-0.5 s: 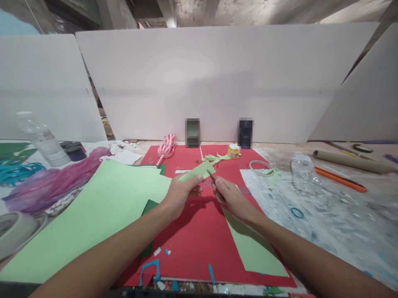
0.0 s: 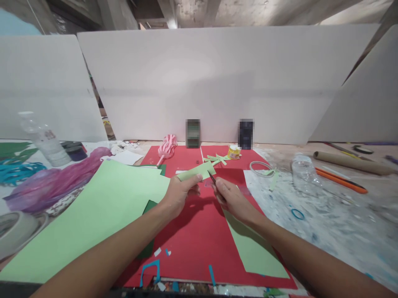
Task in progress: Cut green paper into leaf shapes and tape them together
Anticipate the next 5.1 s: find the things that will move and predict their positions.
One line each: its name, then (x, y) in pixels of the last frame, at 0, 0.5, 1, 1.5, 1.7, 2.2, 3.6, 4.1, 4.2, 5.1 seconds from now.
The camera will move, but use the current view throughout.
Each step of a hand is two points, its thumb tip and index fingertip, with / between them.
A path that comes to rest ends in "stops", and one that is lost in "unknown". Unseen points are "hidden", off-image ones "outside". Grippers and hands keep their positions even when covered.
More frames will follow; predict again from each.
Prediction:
small light green paper piece: (197, 172) (196, 171) (195, 171) (196, 172) (197, 174) (198, 175) (198, 177) (198, 177) (198, 178) (199, 180)
small dark scissors: (215, 183) (214, 181) (214, 181) (214, 181) (213, 181) (214, 181) (215, 183) (215, 183) (215, 183) (222, 178)
left hand: (204, 175)/(201, 182) (203, 174)/(200, 181) (202, 174)/(200, 180) (204, 176)/(200, 183) (204, 177)/(200, 184) (205, 178)/(201, 186) (206, 180)/(202, 188) (206, 180)/(202, 188) (206, 181)/(202, 189) (205, 187)/(199, 191)
right hand: (216, 179)/(219, 196) (217, 178)/(218, 196) (216, 178)/(218, 195) (216, 178)/(217, 195) (217, 178)/(219, 196) (217, 178)/(218, 196) (216, 179)/(219, 196) (216, 178)/(220, 195) (216, 178)/(219, 195) (209, 186)/(213, 187)

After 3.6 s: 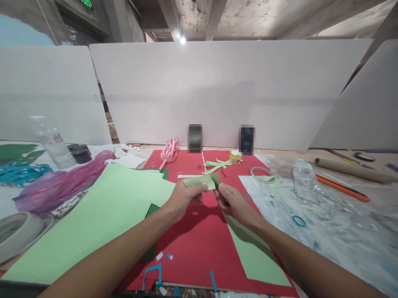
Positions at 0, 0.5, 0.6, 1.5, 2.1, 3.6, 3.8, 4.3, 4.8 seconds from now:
small light green paper piece: (201, 181) (201, 181) (201, 182) (202, 185) (207, 185) (212, 188) (208, 185) (205, 181) (208, 182)
left hand: (209, 185)/(205, 192) (209, 185)/(205, 192) (209, 186)/(205, 194) (208, 191)/(202, 196) (208, 184)/(201, 195) (208, 187)/(207, 195) (205, 179)/(204, 183) stops
right hand: (219, 184)/(221, 201) (219, 183)/(222, 200) (219, 183)/(222, 200) (212, 190)/(215, 191) (214, 189)/(217, 197) (211, 191)/(221, 197) (213, 189)/(216, 197) (219, 183)/(220, 200) (220, 184)/(222, 201)

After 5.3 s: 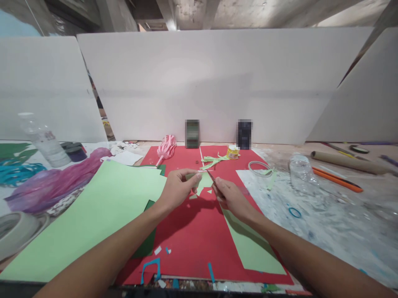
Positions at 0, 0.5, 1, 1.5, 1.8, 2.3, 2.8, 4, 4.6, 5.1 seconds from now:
small light green paper piece: (205, 180) (203, 182) (197, 173) (201, 178) (194, 169) (198, 171) (197, 171) (198, 174) (197, 178) (196, 178)
small dark scissors: (215, 182) (218, 184) (219, 183) (223, 175) (215, 181) (214, 183) (213, 183) (212, 184) stops
left hand: (202, 174)/(203, 179) (208, 182)/(208, 179) (203, 176)/(201, 182) (205, 179)/(204, 184) (199, 170)/(196, 174) (204, 174)/(203, 176) (204, 174)/(201, 180) (203, 176)/(196, 189) (202, 179)/(195, 190) (201, 180)/(195, 189)
right hand: (216, 177)/(220, 194) (206, 188)/(213, 194) (207, 187)/(210, 191) (213, 180)/(215, 186) (217, 178)/(217, 193) (215, 180)/(219, 196) (214, 180)/(218, 197) (213, 181)/(219, 198) stops

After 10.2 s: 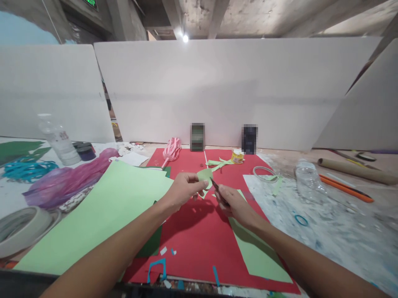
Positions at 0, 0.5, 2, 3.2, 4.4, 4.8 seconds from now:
small light green paper piece: (205, 176) (207, 178) (211, 179) (210, 182) stops

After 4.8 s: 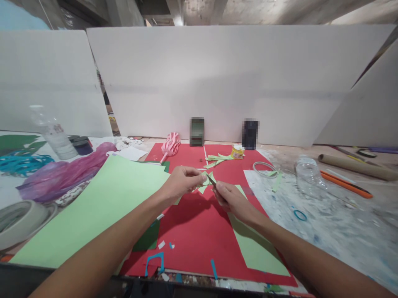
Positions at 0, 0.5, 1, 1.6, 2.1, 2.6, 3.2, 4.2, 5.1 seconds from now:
small light green paper piece: (208, 178) (209, 176) (207, 178) (207, 179) (206, 179) (204, 181) (202, 173) (211, 188) (196, 183)
small dark scissors: (213, 183) (215, 181) (214, 181) (214, 183) (212, 183) (212, 182) hidden (213, 274) (213, 274)
left hand: (210, 176)/(203, 185) (209, 174)/(204, 179) (208, 176)/(204, 182) (208, 176)/(205, 183) (207, 176)/(205, 182) (208, 176)/(206, 184) (204, 170)/(203, 177) (212, 187)/(210, 189) (195, 182)/(196, 186)
right hand: (217, 181)/(223, 198) (217, 180)/(223, 198) (215, 181)/(222, 198) (216, 180)/(221, 199) (216, 181)/(222, 199) (215, 180)/(220, 200) (217, 177)/(221, 190) (210, 189)/(214, 195) (210, 224)/(206, 214)

